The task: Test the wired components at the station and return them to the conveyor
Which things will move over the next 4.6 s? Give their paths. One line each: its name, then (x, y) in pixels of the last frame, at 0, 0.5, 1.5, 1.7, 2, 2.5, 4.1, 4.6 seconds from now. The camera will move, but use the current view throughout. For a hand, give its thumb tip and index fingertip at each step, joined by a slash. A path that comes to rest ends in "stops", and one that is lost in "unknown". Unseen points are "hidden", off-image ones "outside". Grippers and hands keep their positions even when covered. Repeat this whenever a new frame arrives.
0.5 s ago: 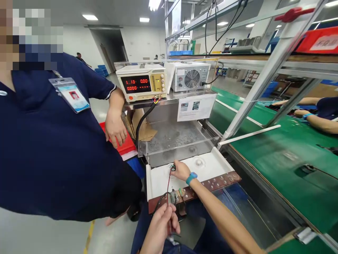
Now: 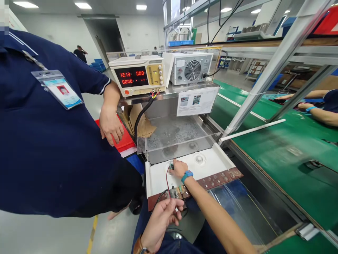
small round motor with red-black wire: (172, 167) (172, 165) (173, 165) (173, 165) (173, 165) (172, 165) (301, 159) (301, 159)
left hand: (175, 198)/(182, 203) (179, 178)/(180, 181) (181, 180)/(181, 179) stops
right hand: (170, 170)/(174, 164) (171, 170)/(172, 164) (171, 169)/(173, 163) (171, 169)/(173, 163) (171, 169)/(173, 163) (172, 169)/(172, 163) outside outside

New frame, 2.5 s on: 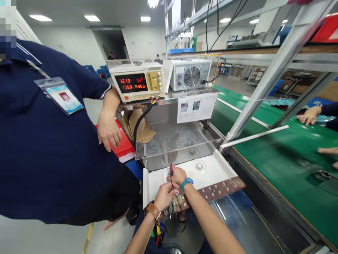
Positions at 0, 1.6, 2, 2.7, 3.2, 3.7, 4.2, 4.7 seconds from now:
small round motor with red-black wire: (171, 173) (310, 170) stops
small round motor with red-black wire: hidden outside outside (172, 175) (168, 174) (170, 175) stops
right hand: (170, 177)/(171, 171) outside outside (172, 169)/(175, 174) (170, 165)/(174, 171) (173, 180)/(170, 171) (172, 178)/(170, 172) (170, 178)/(171, 173)

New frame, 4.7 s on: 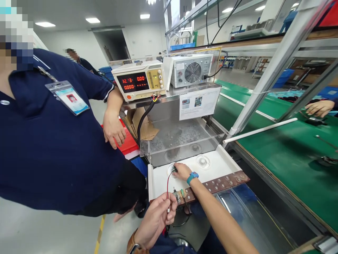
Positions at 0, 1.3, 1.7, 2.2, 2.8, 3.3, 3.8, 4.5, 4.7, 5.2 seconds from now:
left hand: (172, 198)/(176, 201) (180, 184)/(181, 185) (195, 194)/(193, 194) (205, 199)/(202, 197) (187, 177)/(184, 174) (179, 199)/(180, 197) (180, 194)/(180, 192) (184, 183)/(183, 182) stops

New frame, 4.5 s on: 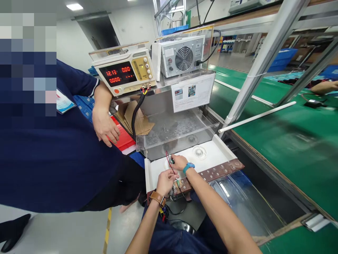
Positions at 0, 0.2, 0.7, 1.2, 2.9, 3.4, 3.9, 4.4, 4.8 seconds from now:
small round motor with red-black wire: (172, 160) (172, 160) (171, 160) (171, 161) outside outside hidden hidden hidden
small round motor with red-black wire: hidden hidden hidden hidden outside outside (162, 165) (160, 163) (163, 161)
right hand: (170, 165)/(172, 159) (170, 165)/(172, 159) (170, 165)/(172, 159) (170, 165)/(171, 160) outside (293, 165)/(275, 177) (168, 158)/(174, 161) (170, 156)/(174, 159) (169, 165)/(170, 160)

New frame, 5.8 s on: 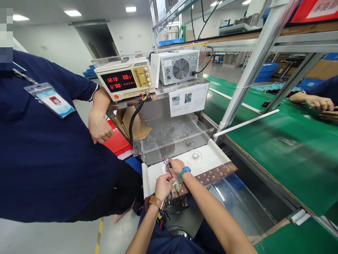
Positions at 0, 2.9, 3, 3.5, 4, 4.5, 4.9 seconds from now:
small round motor with red-black wire: (170, 164) (279, 127) stops
small round motor with red-black wire: hidden outside outside (181, 163) (166, 165) stops
left hand: (174, 178)/(176, 178) (226, 190)/(219, 179) (241, 198)/(231, 174) (173, 196)/(177, 204) (166, 209)/(171, 220) (167, 179)/(172, 181) (172, 176)/(173, 177)
right hand: (167, 169)/(170, 164) outside outside (179, 167)/(182, 163) (165, 168)/(169, 163) stops

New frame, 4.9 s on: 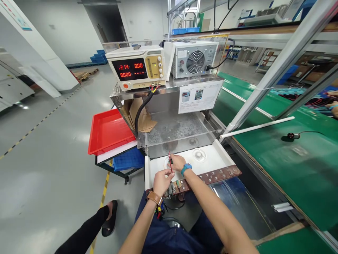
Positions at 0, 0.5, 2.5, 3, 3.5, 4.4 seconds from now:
small round motor with red-black wire: (171, 160) (171, 160) (334, 160) (318, 161) (318, 161) hidden
small round motor with red-black wire: outside outside outside outside outside (167, 161)
right hand: (169, 163)/(171, 159) (169, 163)/(171, 158) (324, 159)/(333, 157) unknown

